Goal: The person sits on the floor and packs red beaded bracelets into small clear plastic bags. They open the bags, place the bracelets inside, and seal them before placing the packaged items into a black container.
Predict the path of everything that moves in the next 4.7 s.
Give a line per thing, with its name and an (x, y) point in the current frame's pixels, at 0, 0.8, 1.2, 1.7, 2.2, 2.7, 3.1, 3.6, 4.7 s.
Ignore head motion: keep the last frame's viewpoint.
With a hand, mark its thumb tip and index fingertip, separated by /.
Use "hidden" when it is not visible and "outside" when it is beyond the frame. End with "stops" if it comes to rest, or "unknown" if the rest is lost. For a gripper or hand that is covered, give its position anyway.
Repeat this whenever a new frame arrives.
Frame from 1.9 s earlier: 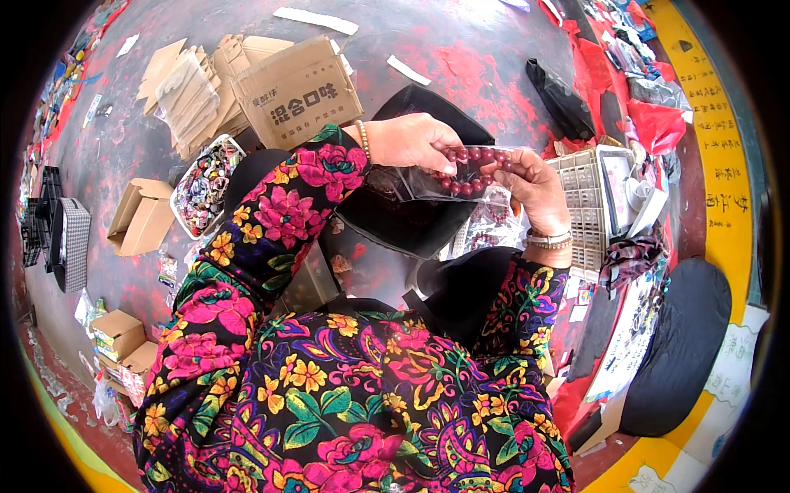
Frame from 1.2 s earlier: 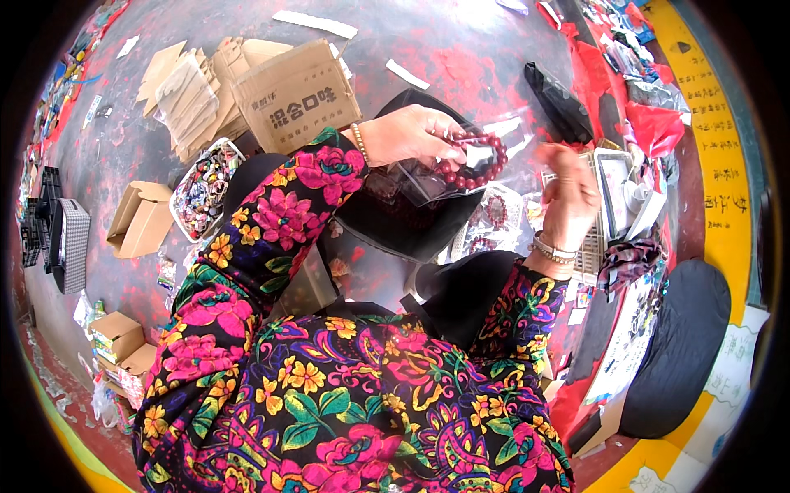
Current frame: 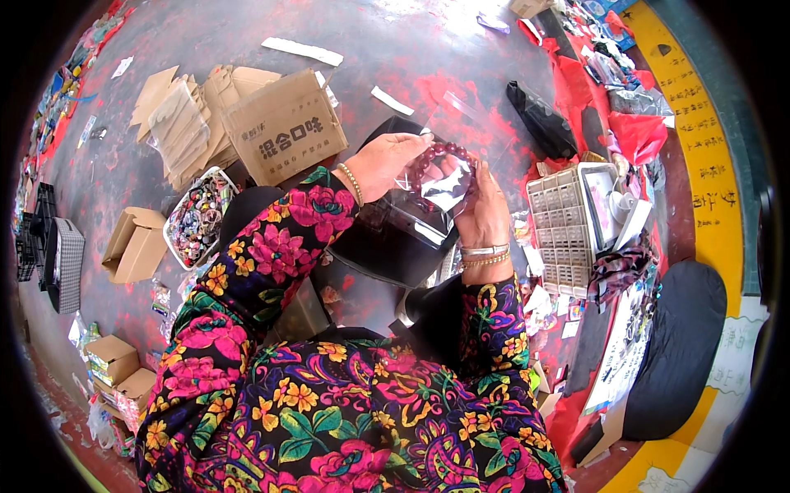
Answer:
red beaded bracelet: (441, 175) (430, 190) (427, 176) (422, 191) (425, 194) (434, 185) (420, 176) (411, 166) (413, 160)
small clear plastic bag: (441, 173) (427, 171) (430, 162) (421, 192) (424, 197) (435, 185) (428, 167) (421, 158) (422, 159)
thin clear adhesive backing strip: hidden hidden hidden hidden hidden (453, 164) (505, 151) (522, 148) hidden
left hand: (425, 137)/(439, 150) (417, 125)/(429, 129) (421, 127)/(433, 133) (437, 156)/(449, 159) (432, 172)/(443, 167) (433, 168)/(445, 162) (419, 137)/(430, 141) (401, 120)/(413, 125) (403, 131)/(415, 134)
right hand: (485, 163)/(462, 154) (467, 169)/(451, 164) (488, 164)/(484, 158) (450, 161)/(450, 149) (445, 171)/(443, 161) (463, 167)/(464, 165) (546, 157)/(544, 157) (551, 146)/(551, 144) (547, 137)/(563, 136)

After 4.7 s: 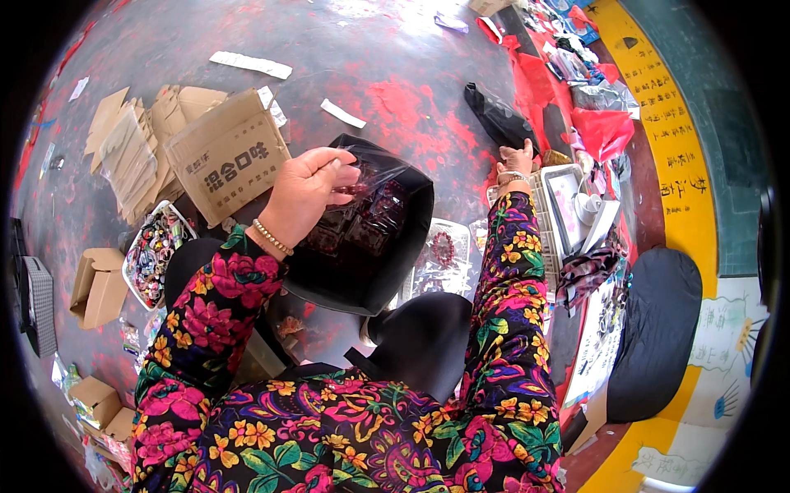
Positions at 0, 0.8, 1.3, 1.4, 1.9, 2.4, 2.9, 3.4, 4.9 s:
red beaded bracelet: (352, 190) (355, 197) (348, 194) (348, 193) (356, 191) (365, 206) (376, 205) (378, 224) (370, 217)
small clear plastic bag: (360, 187) (364, 197) (357, 194) (356, 193) (366, 188) (366, 198) (374, 201) (378, 216) (370, 215)
left hand: (338, 160)/(353, 160) (349, 162)/(361, 161) (345, 150)/(358, 149) (341, 151)/(355, 151) (350, 152)/(363, 153) (340, 155)/(360, 154) (355, 170)/(369, 160) (351, 168)/(370, 168) (372, 187)/(381, 173)
right hand: (505, 143)/(522, 140) (553, 121)/(540, 112) (547, 170)/(548, 173) (556, 159)/(559, 167) (545, 197)/(550, 193) (417, 188)/(422, 155) (427, 181)/(420, 174) (439, 191)/(433, 183) (391, 201)/(396, 199)

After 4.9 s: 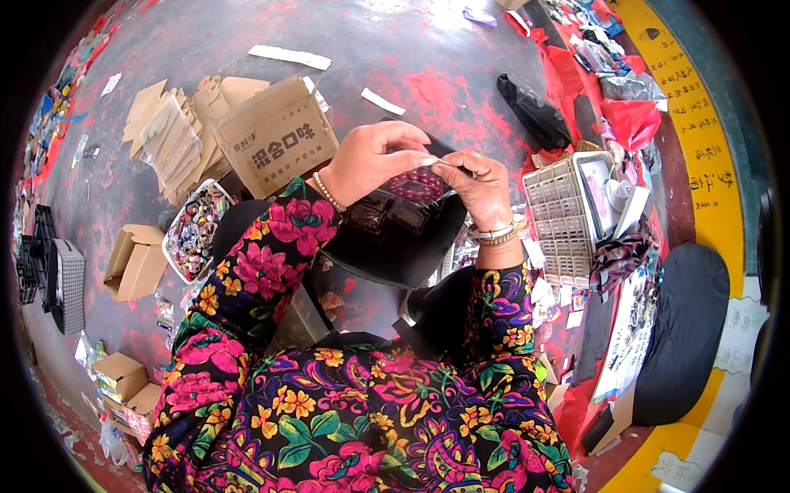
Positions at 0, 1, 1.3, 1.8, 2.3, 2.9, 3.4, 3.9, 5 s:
red beaded bracelet: (417, 184) (415, 186) (437, 184) (416, 198) (424, 188) (431, 188) (406, 123) (397, 115) (431, 145)
small clear plastic bag: (417, 182) (416, 180) (434, 177) (415, 198) (424, 181) (430, 177) (400, 122) (391, 112) (441, 128)
left hand: (420, 154)/(428, 143) (414, 138)/(422, 148) (421, 159)/(423, 136) (413, 185)/(408, 180) (411, 153)/(417, 155) (424, 162)/(439, 165) (383, 112)/(400, 109) (374, 105)/(389, 104) (398, 132)/(411, 122)
right hand: (436, 170)/(441, 169) (465, 170)/(462, 167) (456, 175)/(457, 171) (432, 186)/(433, 183) (476, 168)/(466, 165) (499, 141)/(479, 144) (435, 158)/(426, 155) (452, 153)/(442, 156) (460, 150)/(455, 146)

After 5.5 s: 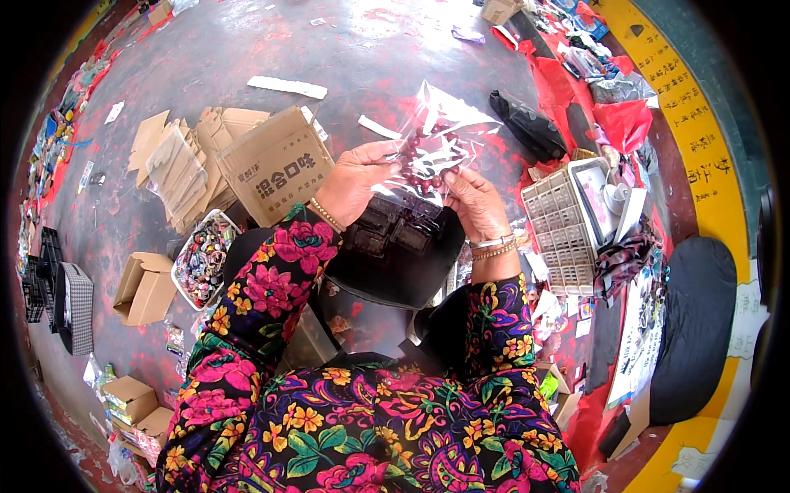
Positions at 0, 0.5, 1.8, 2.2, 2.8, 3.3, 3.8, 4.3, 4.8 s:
red beaded bracelet: (433, 160) (433, 160) (436, 157) (431, 160) (431, 177) (420, 188) (419, 190) (418, 151) (420, 152)
small clear plastic bag: (434, 150) (435, 157) (437, 160) (436, 156) (434, 172) (424, 179) (424, 179) (418, 148) (420, 152)
left hand: (396, 163)/(408, 146) (408, 183)/(412, 180) (404, 175)/(413, 166) (396, 164)/(405, 159) (405, 175)/(413, 171) (402, 167)/(408, 175) (405, 170)/(405, 171) (397, 157)/(408, 161) (401, 158)/(412, 158)
right hand: (449, 175)/(443, 170) (444, 175)/(437, 171) (467, 174)/(460, 173) (455, 175)/(449, 171) (455, 177)/(450, 174) (441, 183)/(428, 183) (455, 168)/(442, 164) (440, 178)/(435, 172) (428, 190)/(427, 184)

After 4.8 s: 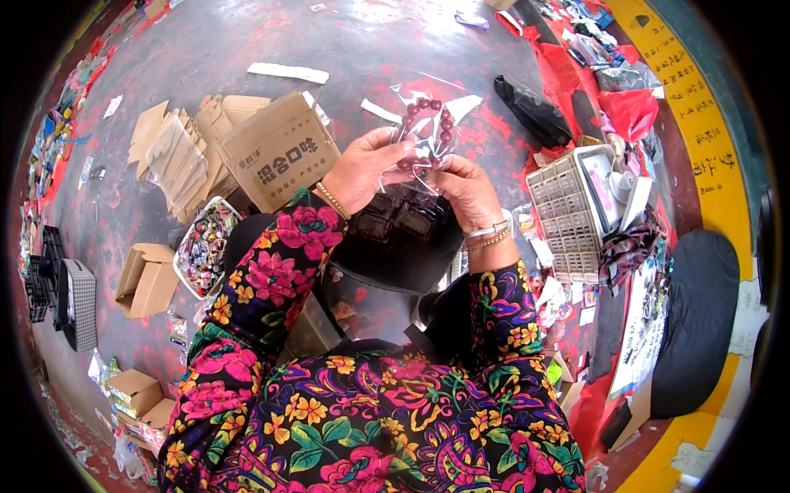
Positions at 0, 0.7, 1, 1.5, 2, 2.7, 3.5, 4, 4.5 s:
red beaded bracelet: (425, 134) (430, 130) (432, 131) (438, 130) (441, 139) (444, 169) (444, 140) (443, 154) (408, 141)
small clear plastic bag: (425, 134) (430, 130) (433, 131) (439, 129) (442, 136) (448, 166) (446, 136) (444, 147) (411, 140)
left hand: (405, 141)/(416, 140) (409, 158)/(423, 139) (411, 158)/(422, 136) (410, 154)/(422, 136) (407, 155)/(421, 136) (419, 176)/(435, 155) (397, 146)/(400, 143) (397, 138)/(401, 143) (379, 125)/(388, 122)
right hand: (433, 174)/(432, 167) (431, 178)/(428, 167) (431, 180)/(428, 168) (462, 163)/(459, 156) (449, 175)/(449, 167) (475, 153)/(462, 146) (521, 147)/(485, 132) (475, 158)/(471, 153) (443, 159)/(431, 152)

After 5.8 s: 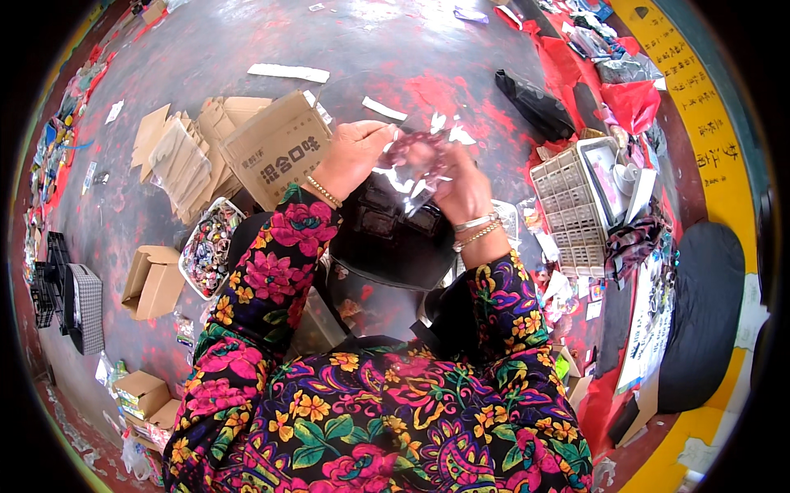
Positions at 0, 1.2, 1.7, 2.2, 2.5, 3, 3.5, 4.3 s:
red beaded bracelet: (417, 161) (431, 148) (435, 153) (426, 142) (425, 143) (446, 138) (412, 169) (383, 153)
small clear plastic bag: (417, 163) (430, 145) (434, 148) (426, 140) (425, 141) (446, 140) (409, 163) (387, 164)
left hand: (387, 130)/(397, 138) (385, 122)/(390, 131) (409, 148)/(409, 154) (401, 150)/(405, 156) (407, 149)/(410, 155) (391, 123)/(395, 129) (401, 145)/(407, 149) (367, 121)/(382, 122)
right hand: (458, 143)/(430, 146) (477, 139)/(433, 134) (475, 145)/(449, 136) (475, 145)/(443, 136) (471, 148)/(436, 143) (473, 138)/(452, 135) (433, 155)/(424, 154) (502, 198)/(492, 193)

